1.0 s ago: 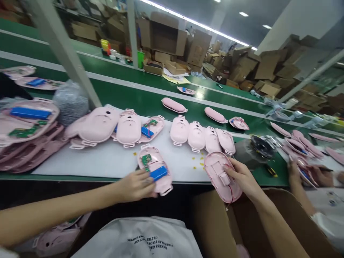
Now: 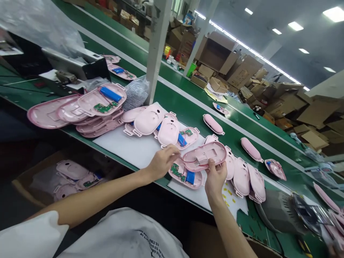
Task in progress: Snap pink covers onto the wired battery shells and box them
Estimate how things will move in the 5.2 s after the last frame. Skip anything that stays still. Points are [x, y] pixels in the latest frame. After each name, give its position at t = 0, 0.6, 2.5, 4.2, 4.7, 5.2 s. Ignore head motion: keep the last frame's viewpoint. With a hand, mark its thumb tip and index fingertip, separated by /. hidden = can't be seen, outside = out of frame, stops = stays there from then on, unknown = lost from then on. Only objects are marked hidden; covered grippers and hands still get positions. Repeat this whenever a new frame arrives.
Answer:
pink cover with wires: [204, 156] [198, 150] [196, 155] hidden [200, 156] [188, 150]
left hand: [180, 156]/[180, 156] [181, 154]/[182, 154] [183, 154]/[178, 146] unknown
right hand: [212, 159]/[216, 157] [204, 153]/[209, 150] [320, 210]/[318, 211] [320, 221]/[307, 219] [280, 200]/[276, 201] [182, 159]/[181, 163]

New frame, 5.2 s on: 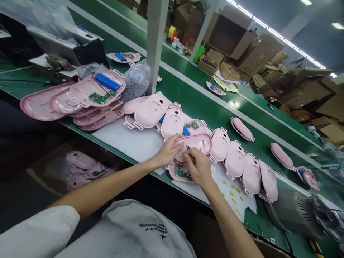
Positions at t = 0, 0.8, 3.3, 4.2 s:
pink cover with wires: [193, 146] [195, 154] [241, 122] [241, 122]
pink shell with battery and circuit board: [193, 128] [193, 128] [198, 175] [191, 167]
pink cover with wires: hidden hidden [286, 257] [203, 144]
left hand: [185, 144]/[187, 139] [181, 160]/[188, 150] [191, 164]/[195, 165] [181, 158]/[183, 158]
right hand: [187, 155]/[185, 159] [203, 160]/[212, 151] [294, 239]/[285, 224] [214, 140]/[214, 140]

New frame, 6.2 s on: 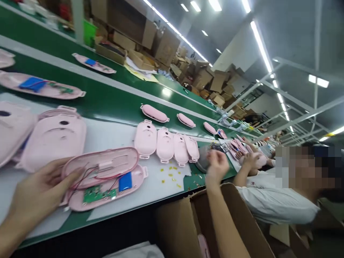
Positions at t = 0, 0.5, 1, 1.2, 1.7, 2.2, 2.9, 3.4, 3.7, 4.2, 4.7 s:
pink cover with wires: hidden hidden [101, 167] [106, 168] [95, 179] [96, 180] [103, 174] [99, 174] [100, 171] [95, 172] [97, 171]
right hand: [208, 152]/[207, 153] [218, 160]/[217, 161] [217, 155]/[221, 161] [213, 158]/[218, 162] [86, 174]/[91, 174] [85, 175]/[95, 174] [86, 194]/[75, 187] [75, 194]/[76, 190] [80, 190]/[80, 188] [86, 185]/[100, 175] [85, 183]/[99, 170]

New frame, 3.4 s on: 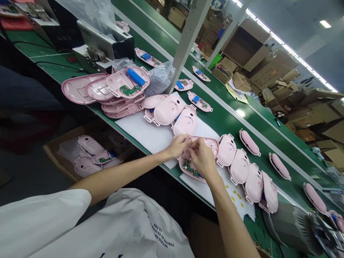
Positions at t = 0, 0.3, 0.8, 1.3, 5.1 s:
pink cover with wires: [202, 148] [204, 146] [201, 145] [201, 145] [246, 139]
pink shell with battery and circuit board: [199, 102] [199, 102] [199, 102] [199, 102] [198, 168]
left hand: [194, 140]/[193, 145] [193, 140]/[193, 147] [199, 148]/[198, 148] [199, 146]/[197, 146] [195, 159]/[193, 153]
right hand: [192, 151]/[193, 149] [192, 150]/[194, 149] [198, 149]/[207, 149] [200, 148]/[207, 145] [283, 213]/[291, 209]

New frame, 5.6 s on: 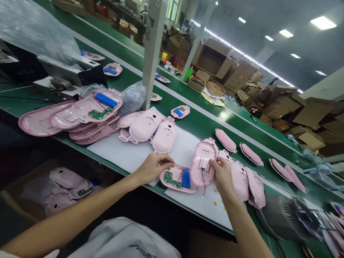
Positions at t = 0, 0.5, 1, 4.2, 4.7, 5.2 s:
pink cover with wires: [204, 163] [192, 155] [186, 155] hidden [181, 160] [173, 162]
left hand: [173, 165]/[173, 166] [173, 160]/[179, 159] [166, 158]/[170, 158] unknown
right hand: [209, 159]/[211, 160] [194, 158]/[201, 150] [188, 158]/[197, 149] [291, 190]/[290, 192] [200, 162]/[198, 166] [174, 157]/[176, 159]

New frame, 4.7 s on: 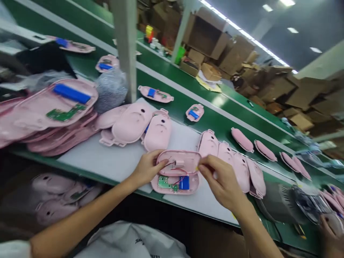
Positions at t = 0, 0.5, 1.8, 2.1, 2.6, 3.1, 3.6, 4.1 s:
pink cover with wires: [179, 162] [170, 165] [173, 163] [176, 164] [175, 163] [172, 163] [171, 165] [175, 167]
left hand: [170, 159]/[170, 152] [167, 164]/[171, 158] [168, 159]/[167, 158] [169, 160]/[162, 161] [166, 160]/[162, 162] [164, 159]/[160, 163] [159, 160]/[161, 168] [163, 173]/[168, 164]
right hand: [202, 168]/[199, 171] [170, 159]/[173, 161] [169, 168]/[169, 161] [168, 169]/[165, 168] [167, 170]/[166, 169] [168, 172]/[167, 173] [165, 171]/[165, 170] [190, 165]/[198, 151]

